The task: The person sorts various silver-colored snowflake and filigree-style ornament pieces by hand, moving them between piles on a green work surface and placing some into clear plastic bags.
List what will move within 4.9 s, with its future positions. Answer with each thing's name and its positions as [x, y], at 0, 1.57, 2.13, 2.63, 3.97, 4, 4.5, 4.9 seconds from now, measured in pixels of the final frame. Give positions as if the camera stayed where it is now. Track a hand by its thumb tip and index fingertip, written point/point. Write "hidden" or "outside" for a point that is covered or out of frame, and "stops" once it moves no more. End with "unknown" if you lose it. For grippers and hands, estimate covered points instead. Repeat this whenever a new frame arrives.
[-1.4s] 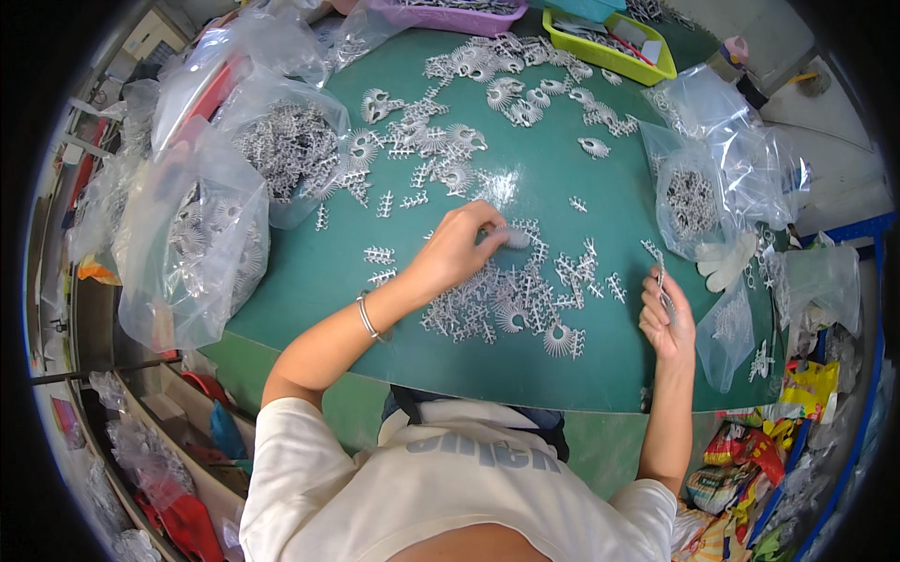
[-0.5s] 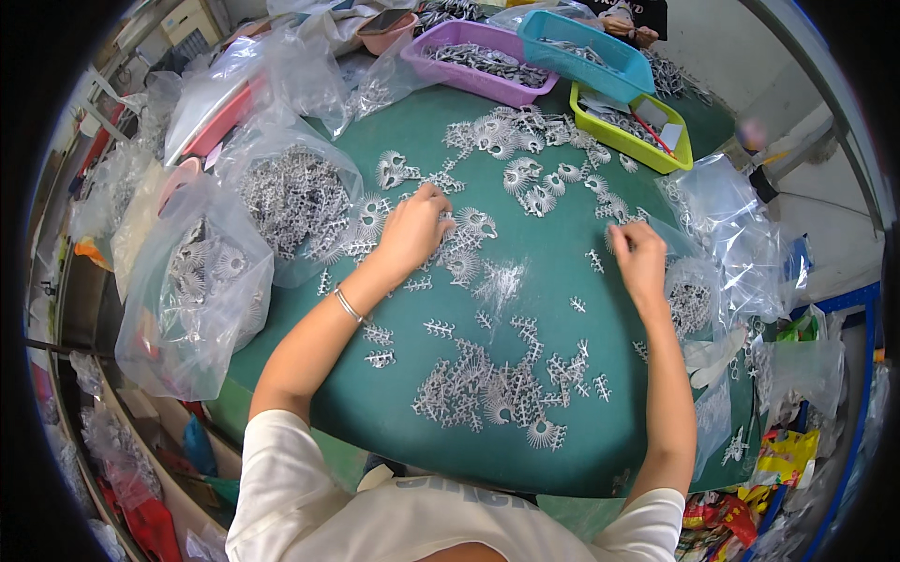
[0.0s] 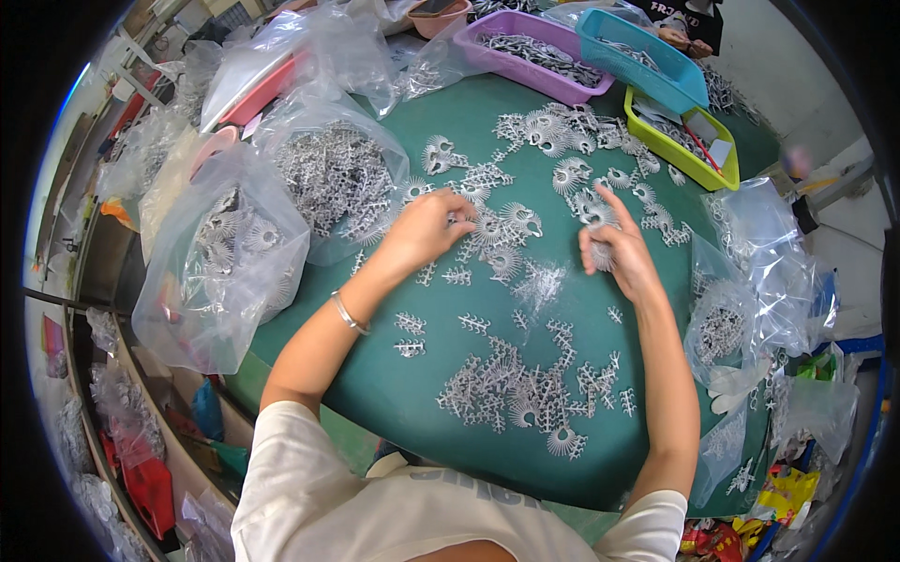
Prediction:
bunch of silver fan-shaped ornaments: [454, 219] [422, 232] [491, 252] [495, 266] [485, 275] [486, 277] [483, 265] [484, 275]
small stack of silver fan-shaped ornaments: [600, 250] [552, 239] [559, 255] hidden hidden hidden hidden hidden
cluster of silver fan and snowflake ornaments: [562, 138] [562, 138] [562, 138] [562, 138] [550, 169] [550, 170] [543, 296] [555, 345]
left hand: [472, 229]/[469, 217] [425, 196]/[440, 209] [502, 253]/[506, 236] [501, 238]/[521, 238] [506, 279]/[518, 268] [507, 281]/[518, 270] [505, 271]/[513, 254] [544, 281]/[547, 251]
right hand: [595, 228]/[588, 194] [532, 231]/[543, 225] [551, 238]/[537, 214] [553, 192]/[558, 171] [538, 138]/[544, 118] [535, 143]/[539, 122] [567, 308]/[574, 288] [589, 393]/[596, 390]

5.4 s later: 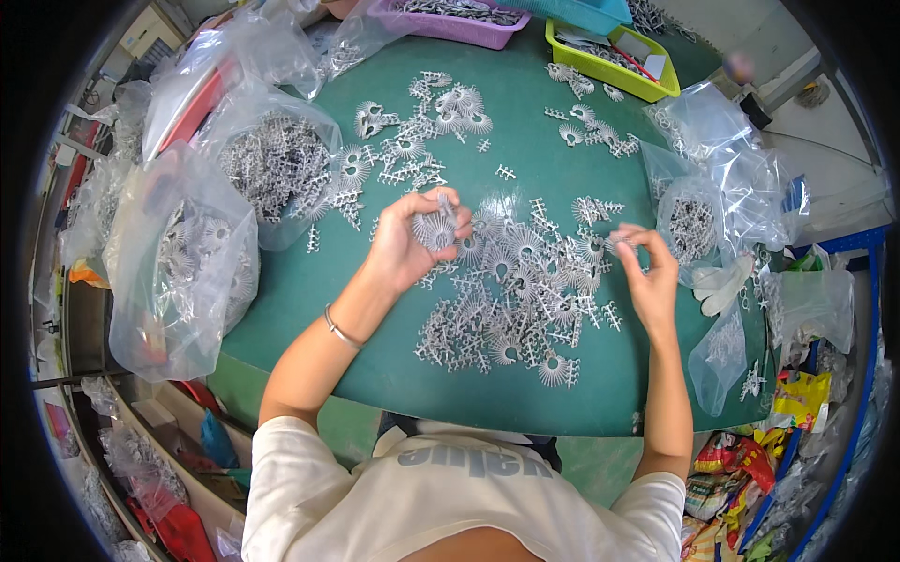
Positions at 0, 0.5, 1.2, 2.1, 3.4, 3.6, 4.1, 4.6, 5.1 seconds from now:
bunch of silver fan-shaped ornaments: [435, 228] [428, 229] [421, 230] hidden [407, 208] [410, 210] [417, 214] [423, 219] [422, 220]
handful of silver fan-shaped ornaments: [616, 246] [609, 241] [597, 233] [566, 243] [586, 220] [583, 220] [575, 220] [597, 219] [584, 228]
left hand: [437, 187]/[453, 201] [473, 241]/[485, 217] [417, 182]/[438, 195] [477, 258]/[486, 225] [434, 210]/[437, 197] [430, 225]/[431, 199] [435, 241]/[421, 220] [435, 232]/[425, 221] [419, 198]/[439, 185]
right hand: [617, 245]/[625, 243] [529, 246]/[543, 235] [606, 204]/[579, 201] [543, 219]/[532, 201] [561, 235]/[565, 216] [518, 221]/[527, 200] [571, 190]/[578, 206] [583, 216]/[595, 223] [570, 223]/[576, 235]

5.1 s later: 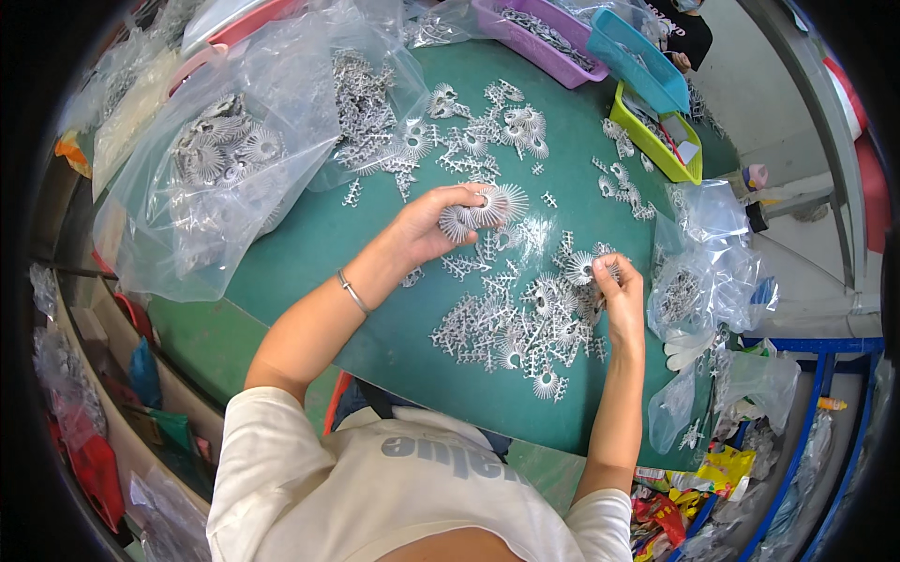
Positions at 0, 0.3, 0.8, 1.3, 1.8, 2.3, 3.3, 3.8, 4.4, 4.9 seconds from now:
bunch of silver fan-shaped ornaments: [471, 215] [482, 236] [479, 243] [482, 246] [496, 253] [489, 264] [489, 262] [487, 261] [487, 268] [498, 279]
handful of silver fan-shaped ornaments: [602, 270] [589, 269] [573, 275] [569, 277] [545, 282] [542, 280] [554, 277] [532, 272] [575, 294] [552, 273]
left hand: [481, 195]/[495, 189] [501, 227]/[514, 222] [499, 215]/[515, 216] [497, 219]/[512, 217] [526, 268]/[523, 265] [521, 267]/[527, 256] [513, 252]/[516, 257] [514, 249]/[516, 255] [518, 240]/[523, 257] [521, 230]/[535, 272]
right hand: [592, 262]/[593, 273] [585, 257]/[586, 268] [579, 253]/[574, 260] [572, 254]/[563, 244] [543, 262]/[537, 247] [541, 261]/[537, 251] [534, 267]/[539, 257] [525, 272]/[530, 258] [575, 254]/[556, 255] [536, 262]/[539, 253]

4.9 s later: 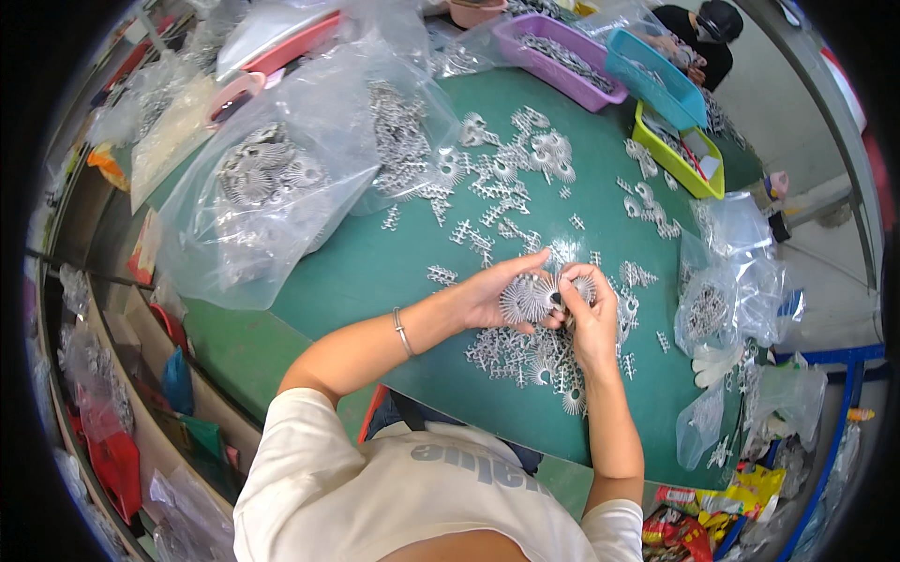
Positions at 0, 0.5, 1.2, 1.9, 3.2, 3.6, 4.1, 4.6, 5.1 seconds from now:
bunch of silver fan-shaped ornaments: [527, 298] [514, 331] hidden hidden hidden hidden hidden hidden hidden
bunch of silver filigree fan ornaments: hidden hidden hidden hidden [590, 295] [588, 299] [585, 300] [582, 302] [568, 351]
small stack of silver filigree fan ornaments: hidden hidden hidden [649, 363] [647, 346] [626, 341] [668, 346] [630, 334] [645, 344]
left hand: [547, 250]/[562, 290] [530, 291]/[550, 294] [303, 149]/[281, 125] [569, 299]/[578, 277] [587, 305]/[594, 286] [603, 278]/[609, 283] [600, 318]/[609, 308] [598, 277]/[605, 292] [598, 319]/[608, 334]
right hand: [562, 280]/[565, 272] [504, 329]/[526, 271] [557, 374]/[567, 340] [638, 377]/[652, 355] [630, 340]/[639, 345] [615, 344]/[630, 340] [686, 337]/[677, 317] [628, 332]/[638, 325] [650, 333]/[645, 322]

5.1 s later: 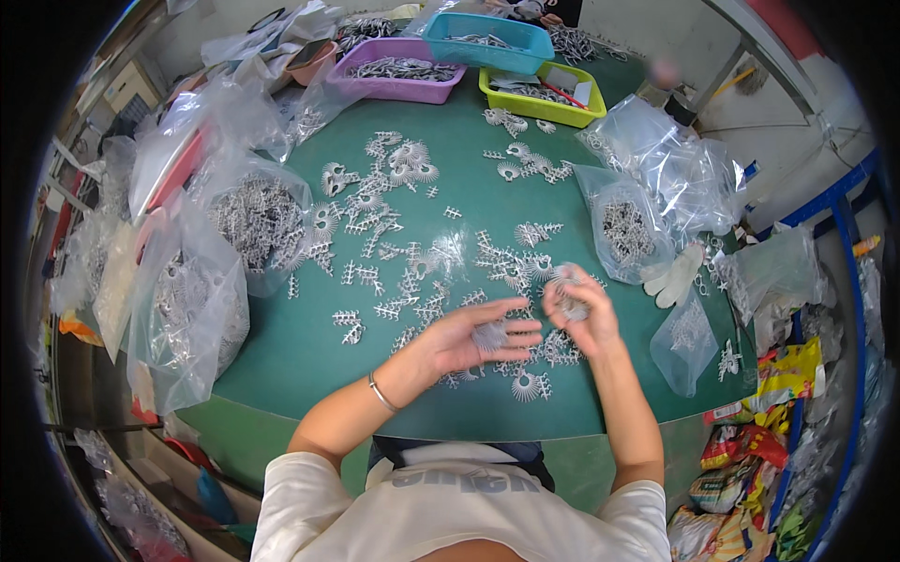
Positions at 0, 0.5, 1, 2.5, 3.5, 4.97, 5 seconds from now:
bunch of silver filigree fan ornaments: [491, 336] [485, 324] [483, 329] [486, 318] [481, 313] [466, 312] [461, 311]
left hand: [503, 294]/[528, 302] [486, 289]/[500, 294] [481, 289]/[503, 299] [504, 308]/[498, 303] [486, 288]/[500, 286] [471, 277]/[480, 283] [469, 276]/[478, 283]
right hand: [567, 283]/[559, 274] [545, 267]/[558, 249] [562, 267]/[569, 254] [530, 289]/[525, 274] [535, 241]/[542, 229] [535, 158]/[555, 145] [532, 157]/[553, 145]

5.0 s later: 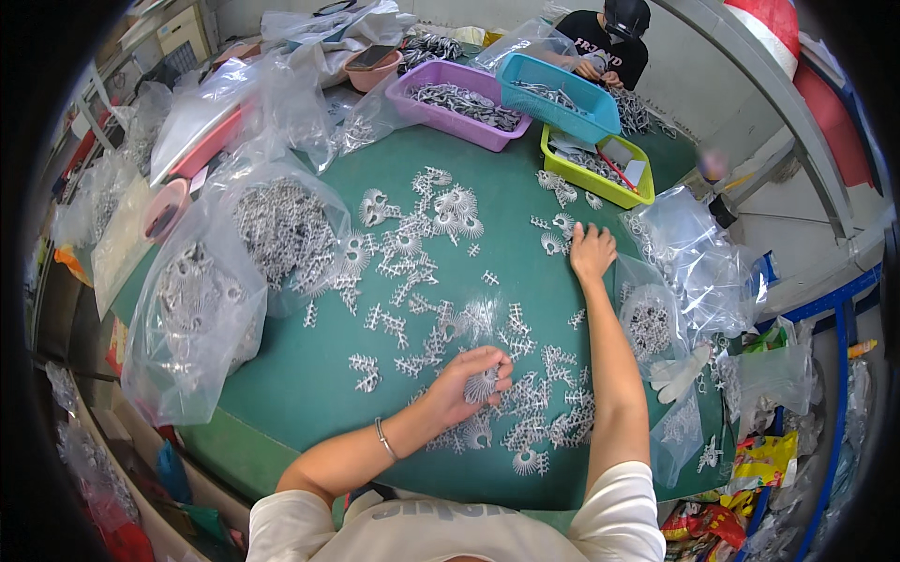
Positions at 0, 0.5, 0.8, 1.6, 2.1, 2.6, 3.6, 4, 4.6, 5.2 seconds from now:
bunch of silver filigree fan ornaments: [482, 384] [480, 381] [481, 382] [488, 382] [469, 356] [464, 354] [442, 352] [456, 369] [455, 372] [467, 390]
small cluster of silver filigree ornaments: [562, 235] [495, 266] [495, 266] [482, 297] hidden hidden hidden hidden hidden hidden
left hand: [497, 352]/[503, 360] [499, 365]/[505, 375] [502, 374]/[511, 383] [512, 379]/[522, 387] [490, 339]/[497, 328] [457, 327]/[477, 309] [450, 332]/[460, 317] [464, 336]/[485, 333] [463, 351]/[478, 343] [470, 367]/[504, 356]
right hand: [571, 228]/[593, 219] [564, 200]/[583, 194] [526, 189]/[540, 177] [481, 265]/[476, 248] [541, 268]/[547, 257] [487, 313]/[484, 302] [479, 332]/[496, 311] [500, 342]/[503, 331] [525, 354]/[535, 344] [526, 387]/[529, 371]

